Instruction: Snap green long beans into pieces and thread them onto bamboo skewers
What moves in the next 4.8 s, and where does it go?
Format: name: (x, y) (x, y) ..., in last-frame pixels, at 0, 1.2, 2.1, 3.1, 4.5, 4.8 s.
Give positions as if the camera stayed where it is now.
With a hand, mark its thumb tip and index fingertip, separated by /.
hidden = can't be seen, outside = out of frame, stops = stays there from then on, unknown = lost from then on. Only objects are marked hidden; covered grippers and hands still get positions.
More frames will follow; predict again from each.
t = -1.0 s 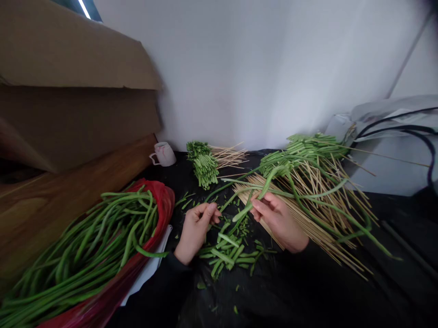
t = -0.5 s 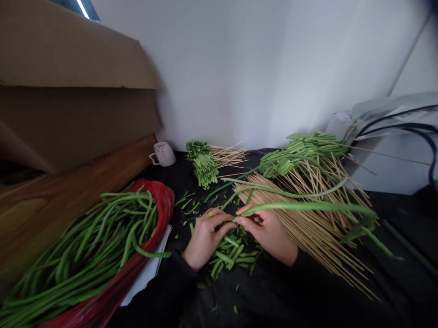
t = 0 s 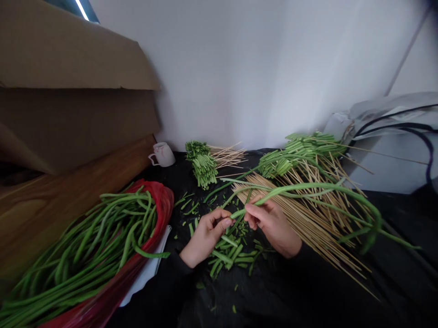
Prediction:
green long bean: (305, 187) (303, 193) (303, 199) (303, 200) (296, 245) (308, 235)
handful of snapped bean pieces: hidden (206, 209) (213, 216) (220, 226) (205, 213) (195, 213)
left hand: (234, 219)/(233, 225) (207, 200)/(214, 203) (226, 216)/(226, 220) (235, 225)/(237, 237) (216, 202)/(220, 214) (195, 195)/(198, 205)
right hand: (246, 204)/(249, 208) (245, 209)/(246, 210) (239, 225)/(241, 224) (244, 207)/(242, 208) (233, 220)/(237, 231) (240, 214)/(247, 230)

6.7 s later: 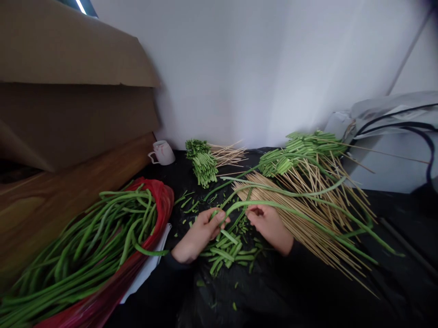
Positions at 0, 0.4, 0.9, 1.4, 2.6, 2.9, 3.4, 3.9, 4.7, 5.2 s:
green long bean: (291, 210) (298, 203) (307, 203) (301, 232) (302, 235) (270, 265) (309, 235) (310, 241) (301, 215) (287, 209)
handful of snapped bean pieces: (214, 215) (217, 223) (221, 225) (206, 211) (202, 213) (213, 223) (204, 215) (218, 229) (216, 227) (206, 217)
left hand: (228, 212)/(229, 224) (233, 220)/(234, 236) (239, 228)/(235, 237) (221, 205)/(220, 211) (222, 210)/(219, 217) (221, 220)/(223, 225) (220, 211)/(217, 218) (233, 226)/(237, 221) (230, 224)/(231, 219) (227, 217)/(225, 219)
right hand: (243, 213)/(246, 216) (247, 201)/(246, 208) (242, 206)/(246, 213) (235, 215)/(238, 217) (238, 217)/(242, 220) (233, 230)/(236, 235) (243, 207)/(249, 213) (237, 218)/(241, 221) (240, 216)/(244, 220) (244, 209)/(249, 216)

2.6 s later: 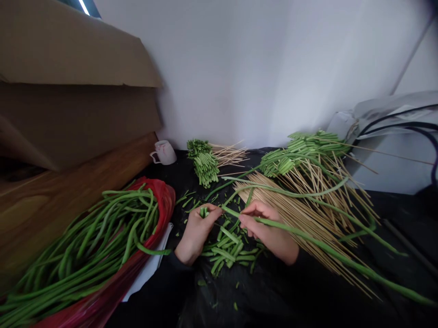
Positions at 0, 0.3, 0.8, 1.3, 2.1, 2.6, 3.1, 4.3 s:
green long bean: (305, 236) (271, 266) (311, 236) (312, 242) (303, 216) (289, 210) (293, 221) (298, 222)
handful of snapped bean pieces: (203, 212) (214, 223) (206, 215) (219, 228) (218, 227) (207, 217) (206, 213) (217, 222)
left hand: (223, 210)/(220, 216) (223, 220)/(224, 225) (222, 211)/(218, 218) (234, 226)/(238, 221) (232, 224)/(233, 219) (229, 217)/(227, 219) (223, 211)/(224, 215) (238, 229)/(233, 232)
right hand: (239, 217)/(243, 220) (235, 230)/(237, 235) (245, 208)/(250, 213) (238, 218)/(243, 221) (242, 216)/(246, 220) (245, 209)/(250, 216) (232, 221)/(235, 224) (237, 224)/(238, 223)

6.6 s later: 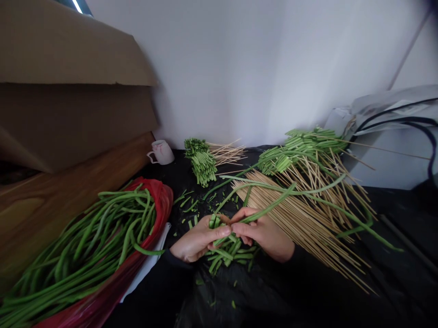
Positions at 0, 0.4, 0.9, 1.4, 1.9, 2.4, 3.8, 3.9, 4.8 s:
green long bean: (261, 213) (245, 209) (256, 208) (257, 233) (259, 211) (256, 211) (237, 224) stops
handful of snapped bean pieces: (214, 221) (215, 222) (211, 217) (208, 212) (204, 214) (215, 222) (203, 220) (202, 215) (214, 223)
left hand: (233, 229)/(230, 230) (235, 227)/(232, 235) (229, 220)/(227, 220) (224, 207)/(218, 219) (205, 199)/(207, 202) (235, 229)/(229, 233) (210, 200)/(210, 206) (204, 197)/(205, 202) (235, 228)/(228, 234)
right hand: (231, 228)/(232, 227) (237, 212)/(240, 216) (238, 213)/(240, 213) (231, 223)/(227, 219) (236, 213)/(236, 215) (234, 218)/(238, 225) (229, 225)/(230, 226) (227, 228)/(229, 229) (242, 207)/(244, 212)

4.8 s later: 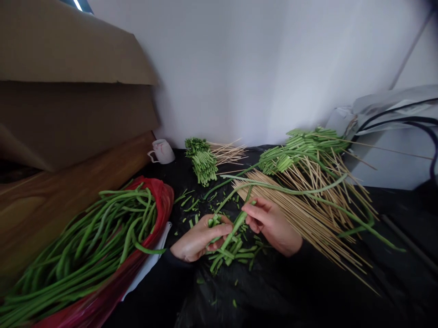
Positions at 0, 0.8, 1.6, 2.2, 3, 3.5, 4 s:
green long bean: (238, 223) (230, 211) (228, 219) hidden hidden hidden hidden
handful of snapped bean pieces: (214, 222) (206, 215) (208, 215) (208, 211) (218, 217) stops
left hand: (236, 227)/(229, 233) (228, 211)/(225, 216) (226, 214)/(225, 215) (225, 211)/(220, 205) (201, 212)/(206, 208) (198, 212)/(203, 197) (228, 225)/(225, 213)
right hand: (242, 206)/(245, 211) (235, 213)/(240, 220) (233, 215)/(230, 229) (237, 211)/(236, 220) (236, 213)/(235, 221) (236, 214)/(235, 222) (241, 207)/(236, 207)

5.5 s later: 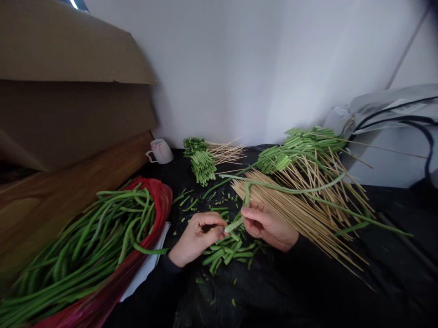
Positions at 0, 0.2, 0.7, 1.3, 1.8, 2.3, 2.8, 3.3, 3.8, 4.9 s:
pale green long bean: (309, 198) (307, 197) (305, 197) (297, 193) (295, 197) (295, 198) (293, 195) (292, 193) (293, 192) (295, 198)
left hand: (227, 230)/(230, 241) (231, 248)/(236, 259) (216, 207)/(216, 200) (233, 225)/(231, 230) (203, 200)/(204, 201) (236, 235)/(231, 238) (235, 235)/(233, 243) (227, 214)/(225, 221) (223, 207)/(218, 221) (214, 202)/(218, 212)
right hand: (240, 210)/(245, 218) (237, 223)/(241, 229) (237, 220)/(236, 219) (245, 205)/(247, 207) (225, 233)/(229, 232) (230, 229)/(232, 227) (237, 218)/(237, 219) (238, 214)/(234, 208) (232, 214)/(228, 206) (231, 220)/(228, 219)

